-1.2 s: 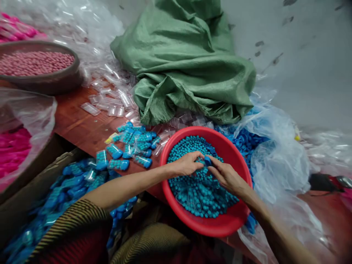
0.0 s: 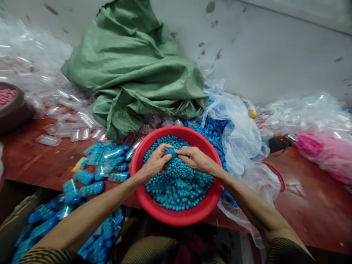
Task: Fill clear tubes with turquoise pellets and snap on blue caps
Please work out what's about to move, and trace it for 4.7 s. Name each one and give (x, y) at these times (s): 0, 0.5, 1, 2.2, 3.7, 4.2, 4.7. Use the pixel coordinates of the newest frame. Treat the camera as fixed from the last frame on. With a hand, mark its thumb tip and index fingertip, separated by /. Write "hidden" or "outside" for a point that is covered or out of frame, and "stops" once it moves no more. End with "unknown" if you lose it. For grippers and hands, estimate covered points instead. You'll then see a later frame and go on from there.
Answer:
clear tube with turquoise pellets: (169, 155) (173, 157) (172, 157) (165, 155) (172, 157) (172, 159) (174, 167)
blue cap: (172, 152) (175, 155) (174, 155) hidden (173, 154) (175, 156) (177, 164)
left hand: (174, 156)/(173, 150) (175, 158)/(177, 151) (175, 159)/(178, 153) (171, 153)/(168, 147) (177, 156)/(176, 154) (180, 161)/(177, 153) (180, 168)/(181, 164)
right hand: (178, 157)/(175, 162) (180, 160)/(177, 162) (181, 161)/(176, 163) (179, 155)/(175, 148) (169, 171)/(173, 157) (178, 165)/(173, 159) (178, 165)/(181, 168)

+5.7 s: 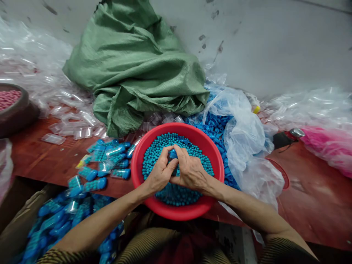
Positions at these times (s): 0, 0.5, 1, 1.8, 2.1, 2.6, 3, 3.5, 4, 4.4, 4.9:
left hand: (178, 158)/(178, 150) (175, 155)/(176, 153) (118, 143)/(118, 133) (179, 149)/(175, 151) (175, 149)/(172, 151) (172, 156)/(172, 149) (171, 154)/(171, 150) (172, 154)/(172, 146) (175, 155)/(176, 145) (177, 157)/(179, 148) (174, 153)/(175, 142)
right hand: (167, 173)/(171, 146) (164, 170)/(168, 147) (186, 170)/(178, 160) (179, 150)/(182, 154) (186, 144)/(184, 141) (181, 151)/(180, 150) (176, 145)/(171, 145) (178, 147)/(179, 148) (175, 151)/(180, 153) (179, 154)/(182, 154) (175, 149)/(178, 149)

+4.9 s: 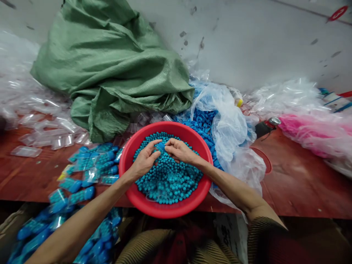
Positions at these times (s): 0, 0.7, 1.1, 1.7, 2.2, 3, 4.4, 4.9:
blue cap: (163, 149) (162, 146) (161, 148) (160, 146) (158, 145) (155, 144) hidden hidden
left hand: (162, 152)/(163, 141) (163, 153)/(163, 139) (164, 154)/(165, 143) (161, 150)/(158, 143) (165, 147)/(162, 140) (160, 146)/(159, 141) (166, 129)/(165, 124) (194, 129)/(193, 118)
right hand: (162, 149)/(166, 148) (166, 147)/(163, 146) (165, 150)/(165, 151) (167, 143)/(164, 134) (150, 164)/(152, 137) (152, 162)/(152, 136) (201, 145)/(200, 132) unknown

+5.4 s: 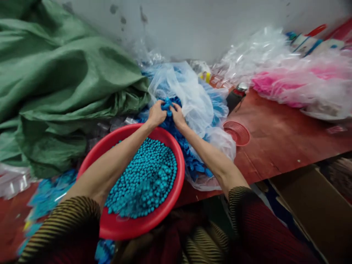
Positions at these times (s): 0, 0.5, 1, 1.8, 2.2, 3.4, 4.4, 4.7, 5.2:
handful of blue caps: (167, 106) (143, 121) (149, 145) (143, 145) stops
clear tube with turquoise pellets: hidden hidden hidden hidden hidden (112, 178) (117, 172) (114, 171) (112, 172)
left hand: (167, 113)/(167, 105) (147, 130)/(145, 123) (145, 152)/(145, 138) (156, 184)/(160, 176) (136, 174)/(132, 161) (113, 175)/(119, 170) (121, 179)/(123, 160) (116, 173)/(120, 160) (114, 175)/(118, 161)
right hand: (170, 106)/(168, 104) (144, 120)/(141, 113) (158, 158)/(147, 153) (158, 156)/(151, 157) (141, 161)/(134, 156) (144, 168)/(145, 165) (113, 166)/(113, 157) (112, 166)/(120, 163) (112, 171)/(119, 168)

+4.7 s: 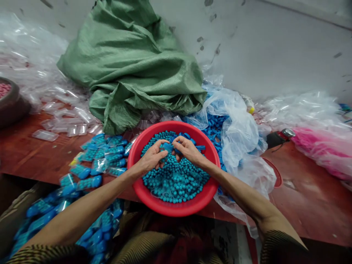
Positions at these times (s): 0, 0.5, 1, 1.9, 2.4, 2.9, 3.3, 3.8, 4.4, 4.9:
clear tube with turquoise pellets: (166, 149) (166, 149) (167, 148) (162, 146) (158, 140) hidden hidden hidden hidden hidden
blue cap: hidden hidden (173, 147) (162, 142) (158, 136) hidden hidden hidden hidden hidden
left hand: (171, 151)/(171, 143) (169, 152)/(171, 143) (169, 152)/(170, 142) (168, 148)/(167, 141) (162, 144)/(163, 136) unknown
right hand: (171, 144)/(172, 145) (171, 148)/(171, 149) (177, 151)/(174, 144) (159, 160)/(163, 137) (157, 153)/(159, 134) (200, 183)/(188, 171) (193, 160)/(186, 151) (193, 151)/(192, 148) (176, 153)/(175, 149) (179, 152)/(178, 151)

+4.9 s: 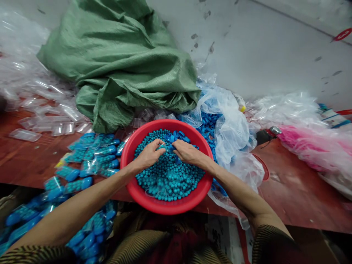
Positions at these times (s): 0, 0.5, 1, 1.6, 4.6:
blue cap: (172, 148) (174, 145) (166, 141) (169, 140) hidden
left hand: (166, 150)/(165, 147) (167, 148)/(165, 145) (168, 146)/(167, 135) (170, 144)/(168, 138) (171, 152)/(166, 150)
right hand: (174, 151)/(172, 150) (175, 149)/(170, 145) (170, 143)/(170, 146) (175, 146)/(170, 136) (165, 155)/(170, 150)

